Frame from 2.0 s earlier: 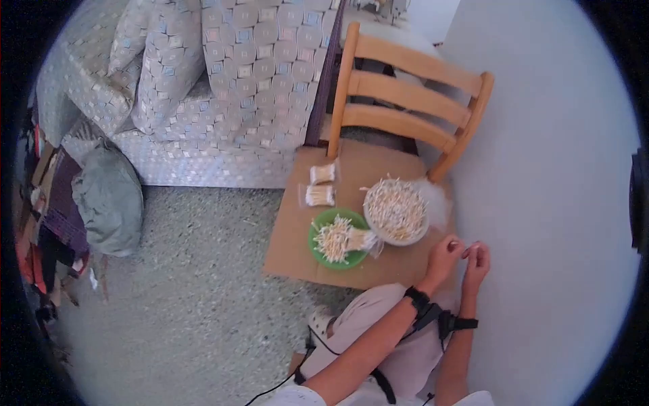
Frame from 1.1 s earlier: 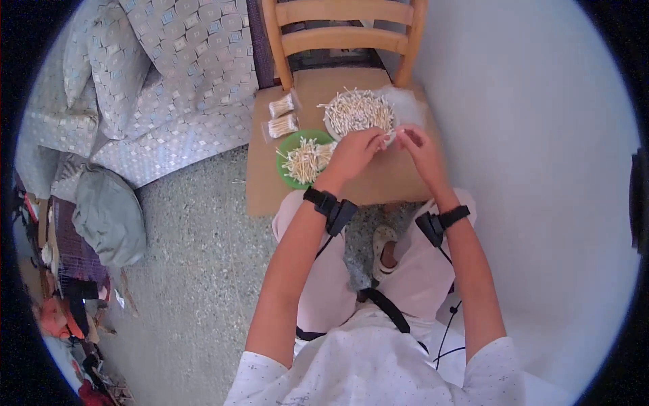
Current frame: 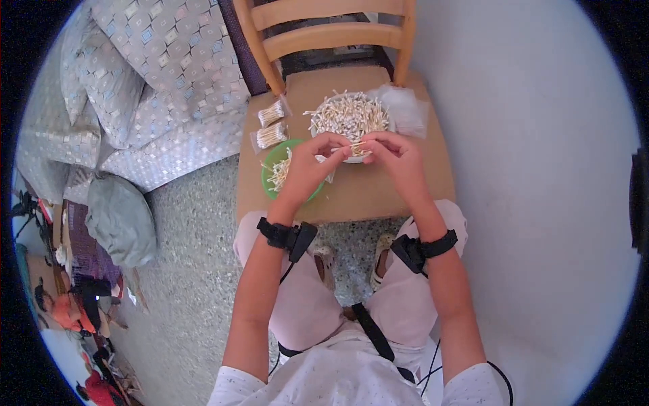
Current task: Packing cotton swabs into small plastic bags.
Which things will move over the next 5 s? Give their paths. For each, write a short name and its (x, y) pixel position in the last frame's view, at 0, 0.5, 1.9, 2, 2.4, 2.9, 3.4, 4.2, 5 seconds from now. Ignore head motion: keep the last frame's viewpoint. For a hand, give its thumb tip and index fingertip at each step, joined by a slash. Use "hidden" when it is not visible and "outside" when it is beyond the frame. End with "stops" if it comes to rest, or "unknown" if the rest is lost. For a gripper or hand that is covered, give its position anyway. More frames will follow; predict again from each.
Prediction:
clear zip bag of cotton swabs: (317, 163) (317, 163) (314, 168) (314, 168) (316, 149) (325, 150) (326, 151) (327, 160) (326, 160)
wooden cotton swab: (354, 145) (380, 134) hidden hidden hidden hidden hidden hidden hidden
left hand: (348, 151)/(348, 148) (338, 165)/(324, 125) (319, 161)/(315, 149) (318, 161)/(315, 149) (300, 137)/(303, 129) (294, 135)/(304, 133) (301, 139)/(305, 137) (301, 137)/(304, 136) (308, 138)/(312, 135)
right hand: (368, 144)/(363, 139) (377, 135)/(378, 127) (328, 166)/(326, 158) (328, 168)/(325, 158) (318, 173)/(330, 132) (328, 159)/(330, 148) (349, 144)/(331, 141) (364, 129)/(331, 154) (352, 131)/(329, 156)

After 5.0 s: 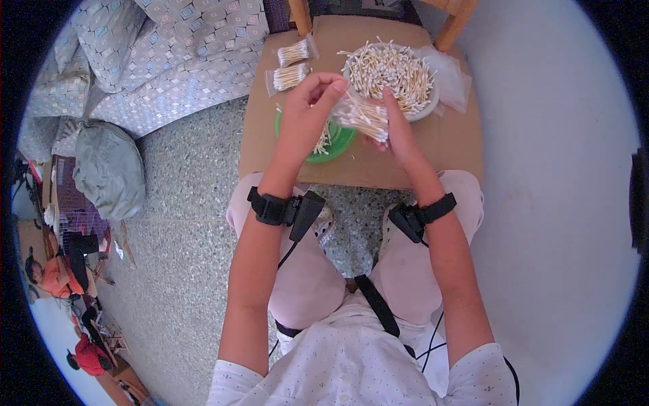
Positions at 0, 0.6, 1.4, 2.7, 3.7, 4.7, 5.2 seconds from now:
clear zip bag of cotton swabs: (363, 116) (363, 119) (359, 104) (368, 88) (359, 90) (367, 87) (365, 88)
left hand: (341, 86)/(343, 84) (343, 88)/(345, 87) (309, 85)/(317, 82) (339, 83)/(348, 78) (332, 83)/(340, 75) (340, 88)/(339, 79) (277, 66)/(292, 82)
right hand: (388, 88)/(355, 111) (391, 86)/(356, 105) (393, 85)/(366, 100) (408, 89)/(371, 84) (389, 92)/(369, 84) (386, 90)/(377, 74) (392, 87)/(374, 71)

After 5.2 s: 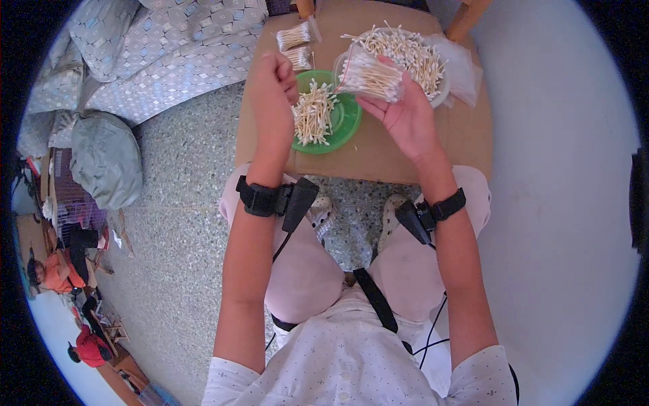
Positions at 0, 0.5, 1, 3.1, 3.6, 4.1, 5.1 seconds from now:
clear zip bag of cotton swabs: (370, 76) (367, 80) (376, 83) (388, 122) (392, 127) (385, 131) (396, 116)
wooden cotton swab: (313, 74) (318, 66) (334, 66) hidden hidden hidden hidden
left hand: (275, 51)/(292, 68) (294, 55)/(303, 49) (346, 71)/(344, 57) (388, 109)/(397, 93) (385, 119)/(390, 107) (379, 123)/(392, 112) (393, 115)/(392, 87)
right hand: (399, 77)/(380, 58) (380, 86)/(372, 61) (409, 73)/(377, 62) (392, 138)/(403, 103) (407, 117)/(405, 104) (447, 99)/(414, 101) (395, 120)/(397, 109)

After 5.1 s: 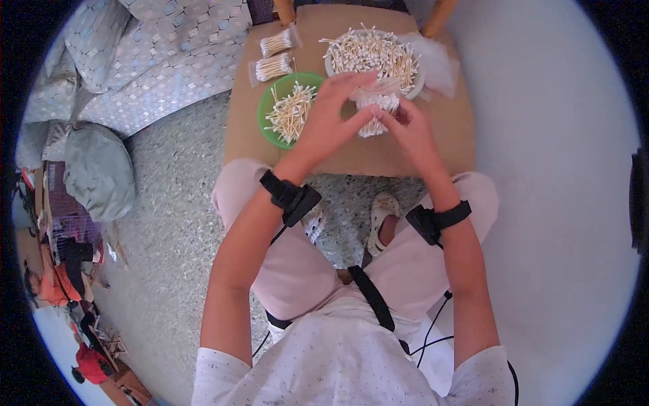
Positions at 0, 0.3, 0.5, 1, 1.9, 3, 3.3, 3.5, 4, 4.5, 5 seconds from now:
clear zip bag of cotton swabs: (375, 110) (374, 108) (373, 103) (375, 105) (384, 94) (353, 87) (369, 91) (383, 87) stops
left hand: (372, 107)/(369, 81) (368, 115)/(357, 92) (364, 109)/(355, 88) (367, 117)/(367, 90) (373, 118)/(369, 98) (358, 107)/(358, 98) (368, 108)/(361, 95) (372, 104)/(364, 88) (367, 106)/(360, 95) (366, 102)/(363, 90) (367, 100)/(357, 91)
right hand: (374, 113)/(377, 104) (380, 111)/(377, 100) (376, 113)/(378, 95) (374, 116)/(380, 96) (374, 113)/(383, 102) (363, 115)/(371, 93) (367, 115)/(372, 98) (376, 109)/(375, 97) (373, 106)/(377, 93) stops

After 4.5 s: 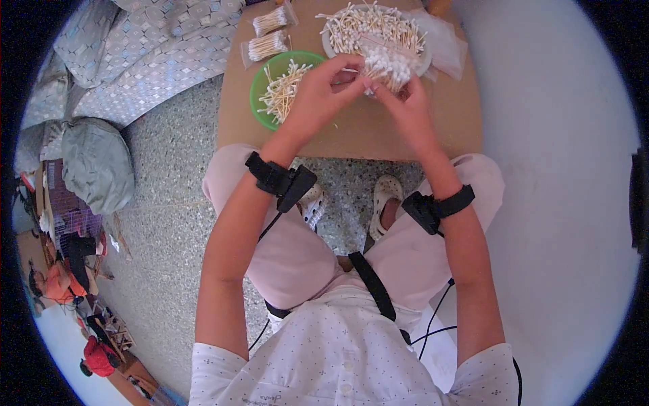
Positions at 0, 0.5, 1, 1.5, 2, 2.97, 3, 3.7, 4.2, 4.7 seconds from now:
clear zip bag of cotton swabs: (387, 67) (384, 67) (384, 69) (375, 73) (375, 70) (359, 101) (359, 99) (363, 92) (342, 81) (335, 89)
left hand: (368, 82)/(364, 70) (369, 80)/(357, 70) (371, 83)/(357, 76) (374, 86)/(363, 68) (370, 70)/(366, 54) (364, 93)/(361, 84) (364, 92)/(361, 83) (357, 79)/(360, 60) (348, 91)/(343, 64) (343, 72)/(334, 43)
right hand: (375, 83)/(381, 70) (371, 83)/(376, 70) (377, 82)/(381, 71) (381, 78)/(385, 66) (382, 78)/(387, 60) (359, 118)/(366, 66) (358, 117)/(366, 66) (372, 87)/(369, 77) (409, 70)/(420, 42) (419, 58)/(421, 29)

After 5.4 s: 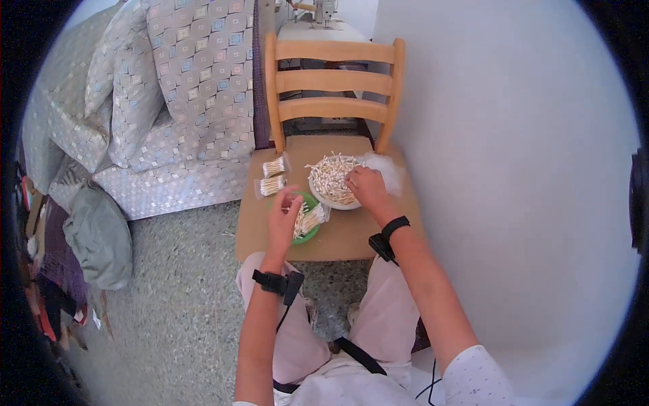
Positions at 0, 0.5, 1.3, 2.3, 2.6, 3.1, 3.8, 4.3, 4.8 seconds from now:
wooden cotton swab: hidden hidden (333, 195) (345, 195) (348, 190) (326, 206) hidden hidden hidden
left hand: (304, 202)/(296, 186) (317, 187)/(314, 179) (326, 196)/(322, 198) (320, 233)/(323, 201) (322, 227)/(320, 205) (321, 219)/(316, 202) (319, 218)/(316, 201) (313, 183)/(311, 170) (319, 187)/(320, 181)
right hand: (349, 182)/(350, 181) (337, 195)/(340, 193) (342, 200)/(340, 199) (339, 197)/(343, 191) (343, 193)/(346, 190) (327, 208)/(329, 206) (331, 213)/(324, 205) (351, 200)/(353, 194) (352, 197)/(355, 192)

